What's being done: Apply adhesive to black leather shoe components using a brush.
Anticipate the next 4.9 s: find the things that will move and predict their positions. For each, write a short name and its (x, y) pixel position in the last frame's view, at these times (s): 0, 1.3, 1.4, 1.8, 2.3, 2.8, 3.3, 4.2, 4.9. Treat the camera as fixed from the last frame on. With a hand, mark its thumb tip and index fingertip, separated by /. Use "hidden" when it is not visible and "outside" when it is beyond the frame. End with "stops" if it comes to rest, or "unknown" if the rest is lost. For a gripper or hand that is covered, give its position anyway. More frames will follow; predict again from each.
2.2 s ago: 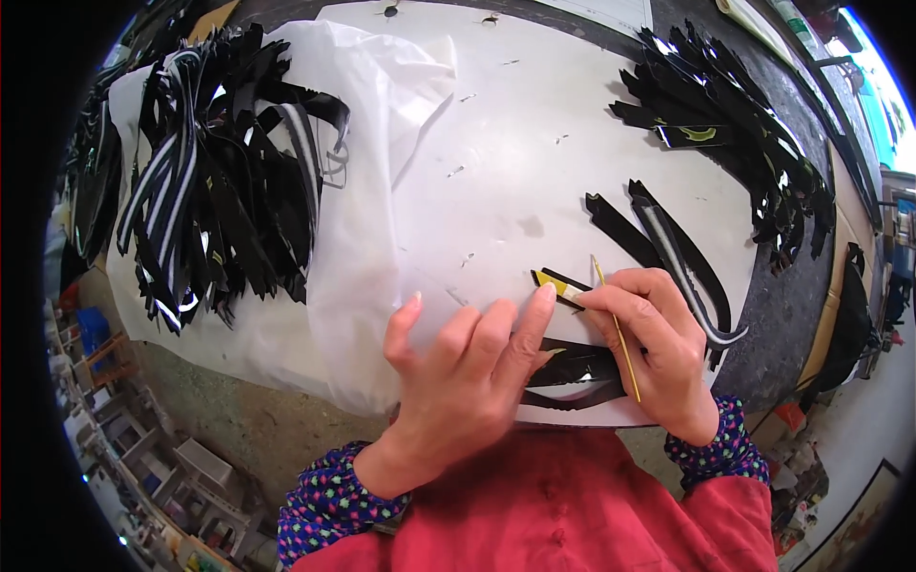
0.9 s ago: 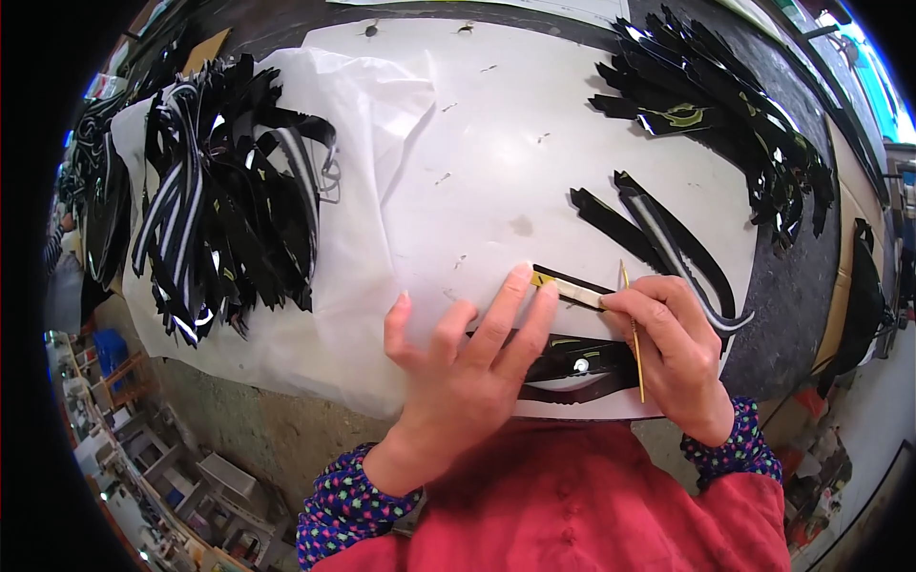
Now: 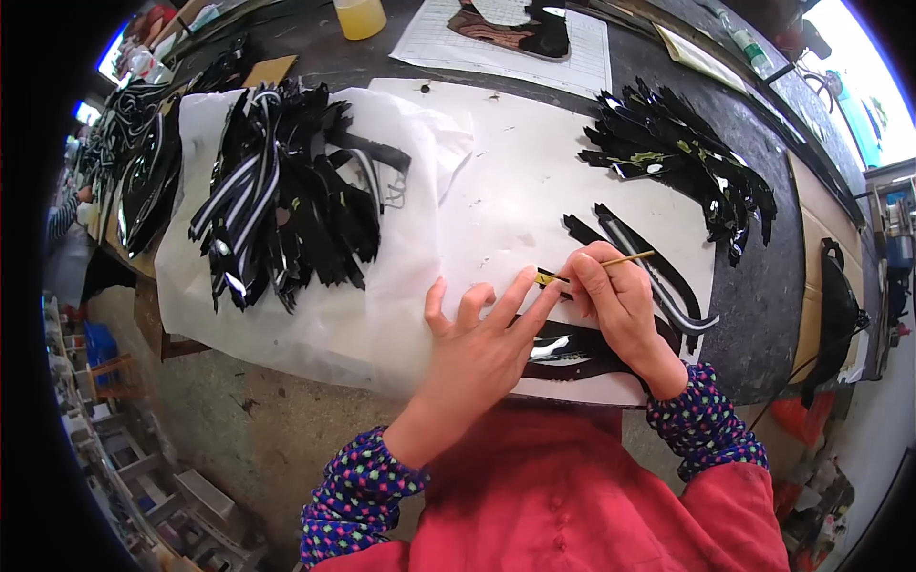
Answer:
thin gold applicator stick: (615, 262) (610, 287) (609, 286) (591, 252) (603, 318) (572, 333) (570, 339) (592, 301) (565, 298)
small yellow and cream template: (552, 282) (553, 263) (556, 259) (554, 256) (528, 298) (518, 315) (520, 317) (522, 311) (517, 309)
glossy black leather strip: (564, 289) (570, 279) (571, 279) (557, 262) (587, 292) stops
left hand: (512, 326)/(551, 285) (499, 327)/(514, 292) (484, 352)/(510, 319) (477, 366)/(505, 324) (481, 372)/(507, 328) (480, 372)/(509, 330) (479, 372)/(511, 330) (478, 368)/(511, 320) unknown
right hand: (574, 263)/(565, 277) (584, 274)/(584, 262) (588, 269)/(587, 259) (599, 276)/(582, 257) (570, 300)/(560, 289) (554, 320)/(542, 311) (557, 328)/(545, 315) (545, 307)/(537, 301) (521, 303)/(517, 305)

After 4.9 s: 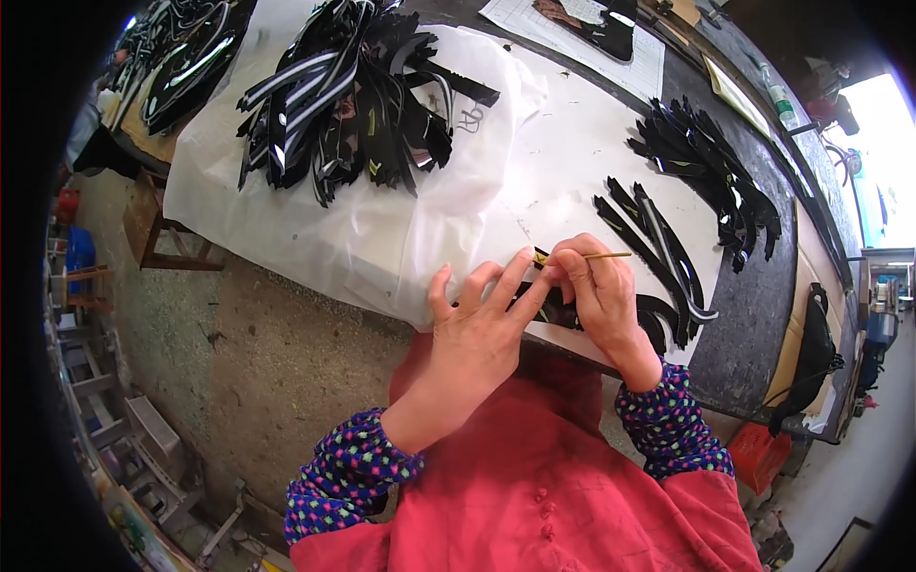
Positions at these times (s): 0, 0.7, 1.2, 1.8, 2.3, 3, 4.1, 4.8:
thin gold applicator stick: (598, 257) (587, 290) (636, 306) (632, 271) (628, 299) (635, 264) (614, 273) (606, 273)
small yellow and cream template: (548, 261) (547, 256) (603, 258) (605, 253) (594, 266) (607, 234) (577, 245) (571, 251)
glossy black leather strip: (548, 269) (558, 272) (590, 282) (590, 282) (590, 282) (615, 215) stops
glossy black leather strip: (558, 306) (558, 306) (572, 302) (583, 300) (579, 310) (597, 283) (579, 252) (576, 252)
glossy black leather strip: hidden hidden hidden hidden hidden (611, 301) (595, 281) (595, 281)
glossy black leather strip: (558, 319) (558, 319) (558, 319) (585, 312) (594, 321) stops
right hand: (557, 254)/(551, 256) (568, 275)/(569, 260) (625, 270)/(623, 259) (628, 275)/(621, 257) (598, 295)/(609, 270) (609, 258)/(617, 238) (595, 265)/(597, 242) (591, 268)/(590, 244)

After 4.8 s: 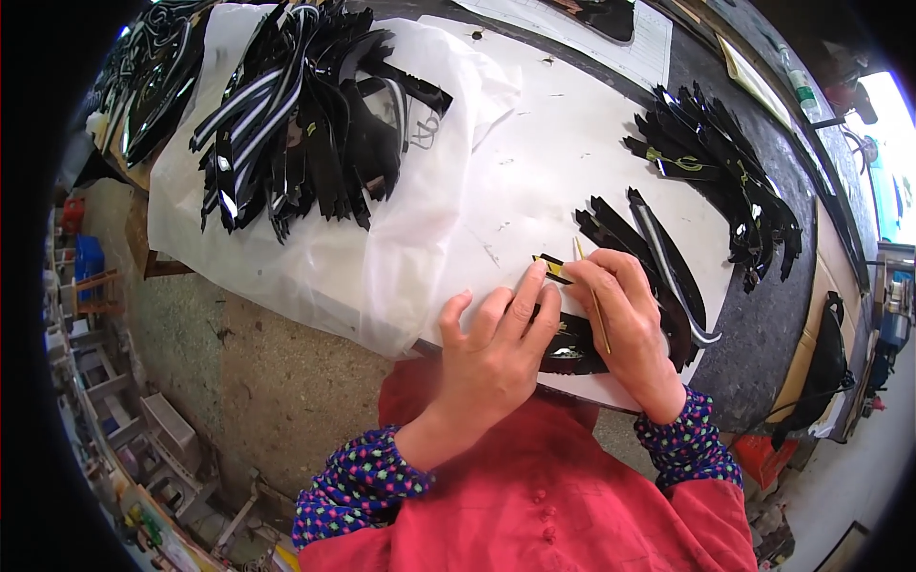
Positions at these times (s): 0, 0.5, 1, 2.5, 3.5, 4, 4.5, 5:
thin gold applicator stick: (594, 297) (593, 297) hidden (612, 274) (619, 291) (640, 321) (607, 357) (608, 345)
small yellow and cream template: (555, 270) (556, 269) (557, 269) (555, 267) (564, 259) (588, 282) (553, 330) (543, 309)
glossy black leather strip: (560, 277) (560, 277) (560, 277) (560, 277) (575, 267) (593, 245) stops
glossy black leather strip: (572, 327) (572, 327) (572, 327) (572, 327) (572, 327) (572, 327) (572, 327) (544, 329)
glossy black leather strip: (570, 347) (570, 347) (570, 347) (570, 347) (570, 347) (558, 349) (549, 337) (541, 332)
glossy black leather strip: (568, 366) (568, 366) (568, 366) (568, 366) (568, 366) (568, 366) (550, 353) (540, 347)
left hand: (539, 324)/(546, 291) (536, 322)/(547, 293) (536, 323)/(548, 292) (531, 321)/(555, 279) (480, 327)/(495, 305) (501, 343)/(507, 328) (494, 316)/(506, 311) (487, 297)/(504, 290)

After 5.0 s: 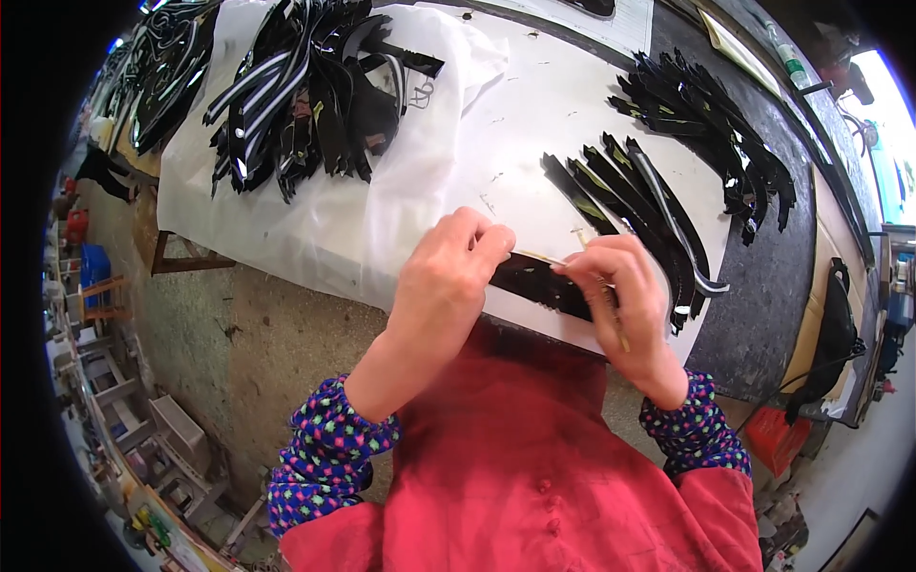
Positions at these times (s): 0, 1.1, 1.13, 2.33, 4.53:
thin gold applicator stick: (608, 293) (595, 268) (589, 268) (574, 259) (594, 229)
small yellow and cream template: (541, 259) (541, 218) (533, 220) stops
glossy black leather strip: (541, 267) (535, 227) stops
left hand: (486, 252)/(502, 241) (530, 295)/(533, 244) (529, 295)/(531, 244) (491, 280)/(511, 243) (497, 279)/(532, 237)
right hand: (580, 270)/(582, 259) (577, 246)/(577, 225) (565, 250)/(563, 229) (559, 245)/(551, 225) (545, 214)/(541, 221)

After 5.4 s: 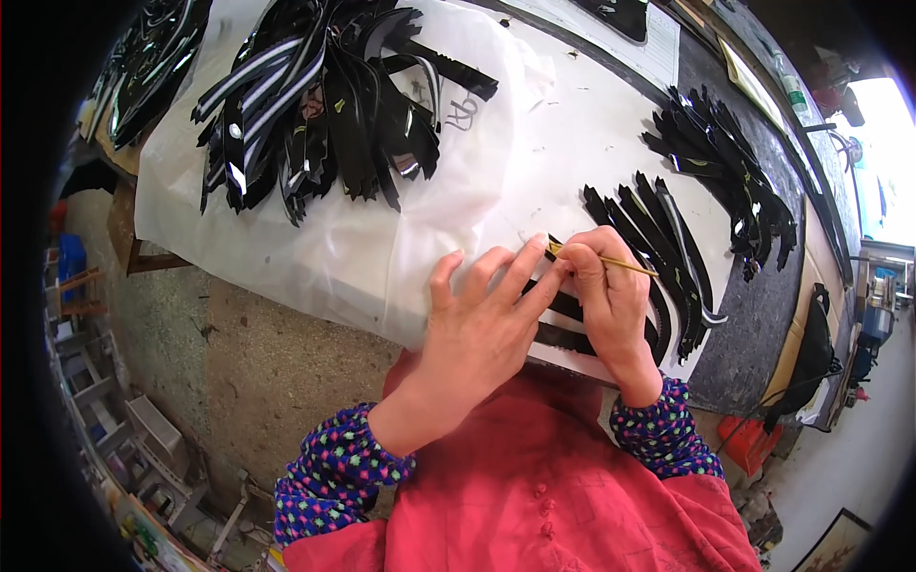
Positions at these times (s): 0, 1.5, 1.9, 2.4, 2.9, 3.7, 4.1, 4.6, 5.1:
thin gold applicator stick: (615, 263) (581, 310) (584, 310) (583, 310) (604, 335) (610, 328) (616, 331) (605, 294) (606, 294)
small yellow and cream template: (555, 250) (538, 286) (541, 290) (540, 289) (549, 296) (553, 294) (557, 296) (538, 286) (539, 286)
left hand: (517, 306)/(554, 266) (505, 334)/(515, 306) (500, 336)/(515, 311) (501, 335)/(515, 311) (503, 330)/(524, 298) (500, 328)/(534, 292) (500, 328)/(536, 291) (506, 334)/(535, 299) (508, 333)/(535, 299)
right hand: (571, 243)/(565, 248) (566, 300)/(561, 282) (566, 298)/(562, 280) (566, 300)/(562, 279) (589, 323)/(589, 306) (594, 315)/(593, 299) (602, 310)/(601, 299) (562, 281)/(547, 283) (557, 288)/(547, 290)

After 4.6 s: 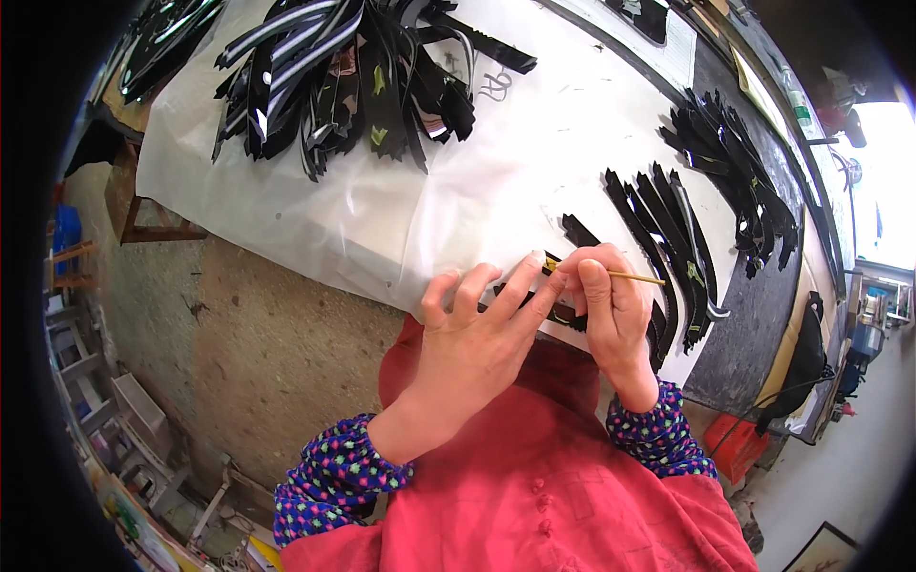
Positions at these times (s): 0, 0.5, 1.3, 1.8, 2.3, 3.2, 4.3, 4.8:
thin gold applicator stick: (623, 276) (624, 275) (622, 336) (577, 322) (572, 324) (598, 337) (592, 347) (593, 343)
small yellow and cream template: (554, 266) (555, 266) (557, 280) (523, 289) (524, 290) (535, 295) stops
left hand: (518, 314)/(551, 279) (520, 313)/(551, 279) (501, 333)/(514, 299) (484, 344)/(507, 305) (487, 343)/(506, 309) (482, 334)/(512, 303) (475, 331)/(516, 296) (474, 332)/(517, 297)
right hand: (581, 259)/(565, 262) (577, 266)/(566, 268) (586, 301)/(589, 290) (556, 304)/(551, 291) (554, 304)/(548, 290) (580, 314)/(580, 301) (579, 329)/(573, 310) (578, 324)/(574, 308)

